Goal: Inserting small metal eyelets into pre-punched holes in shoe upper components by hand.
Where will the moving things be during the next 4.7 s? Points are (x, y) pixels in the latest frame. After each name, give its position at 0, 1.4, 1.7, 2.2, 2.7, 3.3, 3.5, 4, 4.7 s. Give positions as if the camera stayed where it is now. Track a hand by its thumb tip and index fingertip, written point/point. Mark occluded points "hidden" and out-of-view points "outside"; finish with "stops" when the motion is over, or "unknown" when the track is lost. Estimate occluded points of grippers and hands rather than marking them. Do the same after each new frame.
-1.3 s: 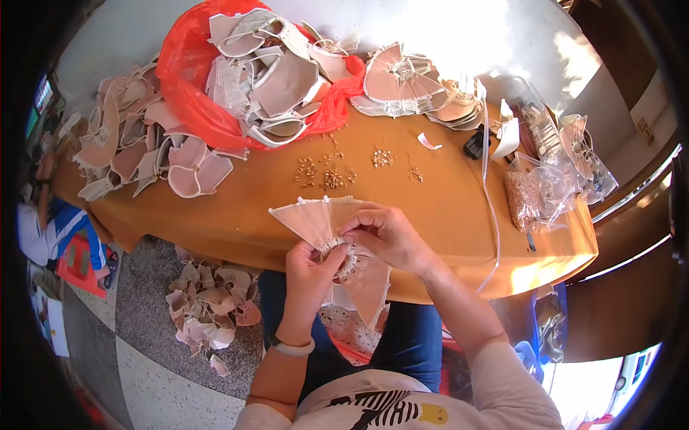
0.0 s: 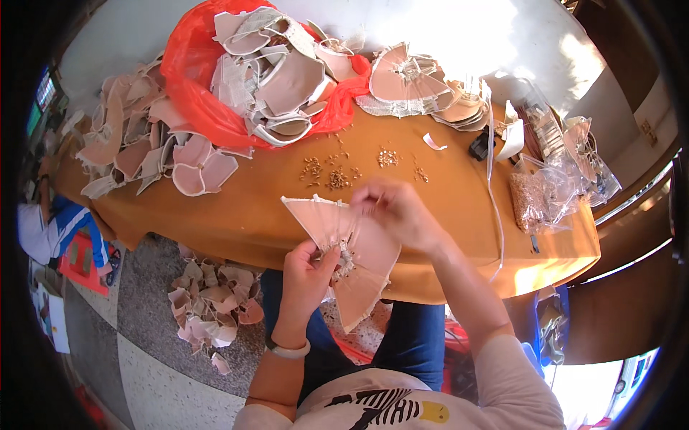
cream woven shoe upper with pink lining: (350, 249) (362, 263) (362, 272) (366, 278) (378, 242) (391, 229) (395, 224) (399, 215) (390, 214)
left hand: (337, 249)/(338, 243) (349, 256)/(345, 244) (357, 255)/(354, 244) (364, 262)/(362, 246) (382, 284)/(378, 252) (384, 252)/(365, 210) (383, 227)/(355, 179) (386, 238)/(409, 223) (395, 251)/(409, 232)
right hand: (359, 203)/(358, 198) (358, 217)/(356, 211) (357, 249)/(355, 245) (361, 249)/(363, 240) (379, 261)/(380, 252) (442, 225)/(419, 227) (427, 221)/(427, 230) (432, 193)/(434, 186) (423, 225)/(421, 222)

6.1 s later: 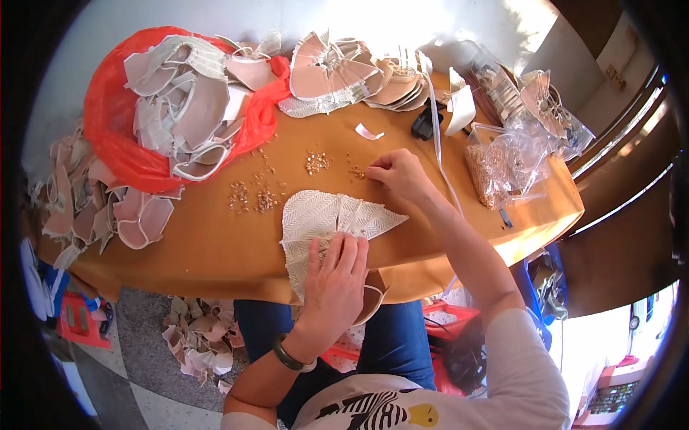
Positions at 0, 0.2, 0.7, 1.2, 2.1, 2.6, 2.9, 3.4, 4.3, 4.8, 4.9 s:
right hand: (371, 172)/(372, 173) (367, 175)/(367, 173) (375, 233)/(372, 232) (368, 238)/(369, 234) (364, 238)/(363, 234) (365, 205)/(367, 200) (368, 172)/(370, 173) (368, 229)/(368, 225) (368, 224)/(368, 220) (371, 221)/(369, 215) (372, 184)/(370, 178)

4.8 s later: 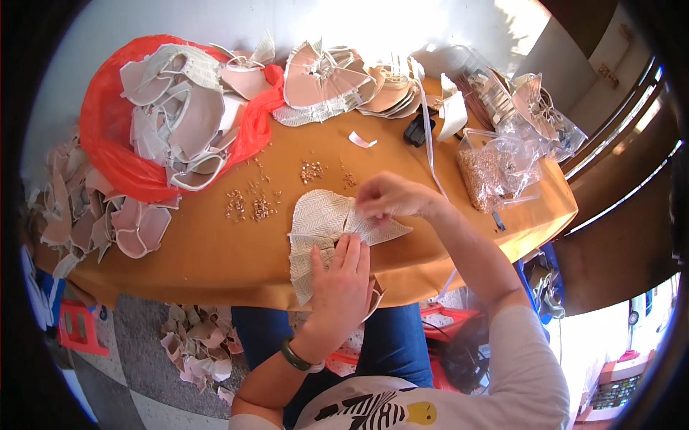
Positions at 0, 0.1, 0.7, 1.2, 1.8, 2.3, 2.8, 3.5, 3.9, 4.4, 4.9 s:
left hand: (369, 281)/(363, 246) (370, 281)/(364, 245) (372, 284)/(363, 244) (372, 284)/(362, 245) (372, 286)/(365, 246) (372, 286)/(363, 246) (373, 286)/(364, 245) (375, 290)/(366, 253) (371, 295)/(367, 255) (373, 293)/(366, 253) (377, 295)/(367, 254)
right hand: (366, 227)/(364, 221) (367, 191)/(364, 185) (362, 207)/(356, 205) (356, 228)/(348, 224) (354, 224)/(355, 218) (355, 226)/(352, 220) (357, 227)/(352, 223) (364, 235)/(367, 227) (363, 180)/(360, 177) (365, 172)/(361, 167) (353, 235)/(347, 234)

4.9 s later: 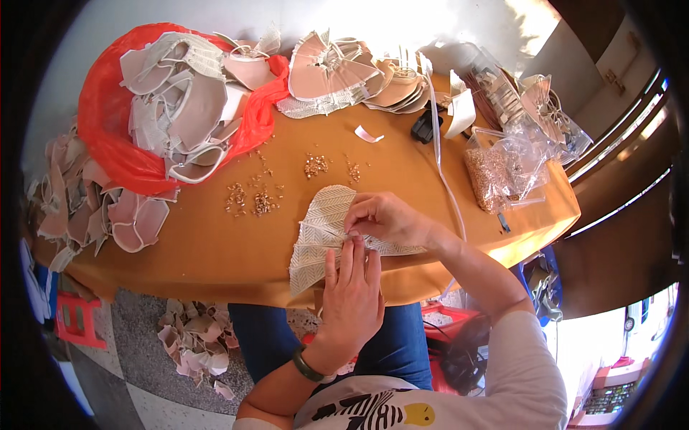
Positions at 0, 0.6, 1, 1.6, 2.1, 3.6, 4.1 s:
cream woven shoe upper with pink lining: (341, 229) (340, 230) (340, 231) (352, 224) (344, 228) (354, 225) (356, 227)
right hand: (357, 232)/(350, 231) (353, 232)/(347, 231) (350, 224)/(349, 211) (375, 163)/(375, 160) (346, 230)/(344, 226) (392, 151)/(389, 146) (514, 145)/(512, 141)

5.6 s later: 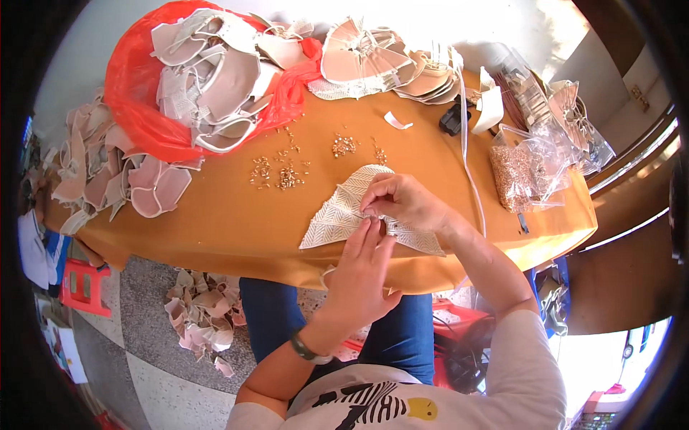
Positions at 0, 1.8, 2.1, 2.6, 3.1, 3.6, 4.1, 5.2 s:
cream woven shoe upper with pink lining: (362, 213) (366, 216) (365, 215) (373, 214) (373, 213) (367, 213) (367, 210) (361, 54)
left hand: (399, 288)/(392, 237) (344, 268)/(346, 225) (344, 269)/(346, 225) (344, 271)/(346, 232) (340, 277)/(345, 238) (342, 278)/(346, 237) (345, 277)/(346, 236) (168, 11)/(166, 9)
right hand: (369, 212)/(362, 210) (361, 220)/(359, 220) (358, 220)/(357, 215) (371, 191)/(371, 185) (387, 162)/(390, 161) (358, 232)/(356, 228) (354, 231)/(357, 223) (422, 59)/(420, 61)

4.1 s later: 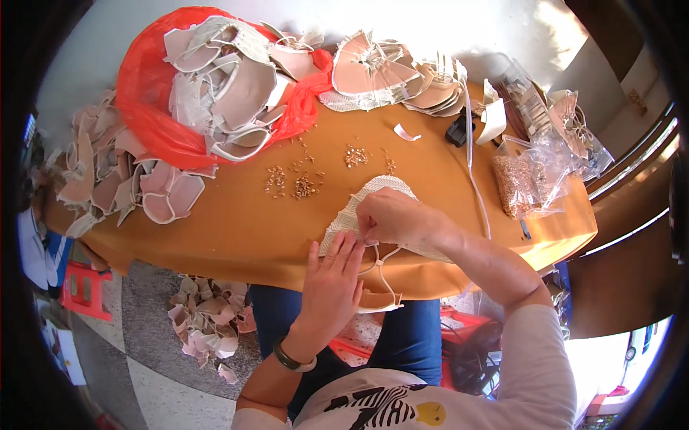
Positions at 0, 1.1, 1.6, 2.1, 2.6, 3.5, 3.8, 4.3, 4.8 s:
cream woven shoe upper with pink lining: (377, 218) (373, 66) stops
cream shoe upper with pink heel piece: hidden (300, 45) (296, 51) outside (201, 60) hidden hidden hidden hidden
cream shoe upper with pink lining and heel strap: (492, 117) (492, 117) (492, 117) (492, 117) (492, 117) (502, 93) outside (255, 285) (257, 296)
cream shoe upper with white heel piece: hidden (199, 17) (200, 59) (201, 97) stops
red plastic bag of shoe uppers: (216, 87) (216, 87) (216, 87) (215, 94) (233, 75) (217, 87) (223, 80) stops
left hand: (359, 283)/(361, 243) (186, 14)/(183, 12) (195, 44)/(189, 51) (124, 62)/(130, 47) (178, 31)/(189, 6) (137, 82)/(132, 53) (207, 127)/(203, 90) (255, 295)/(280, 266) (256, 291)/(269, 294)
right hand: (368, 238)/(371, 230) (433, 73)/(431, 74) (292, 42)/(296, 33) outside (175, 76)/(167, 70) (509, 54)/(518, 57) (579, 3)/outside (322, 336)/(318, 327) (325, 183)/(322, 179)

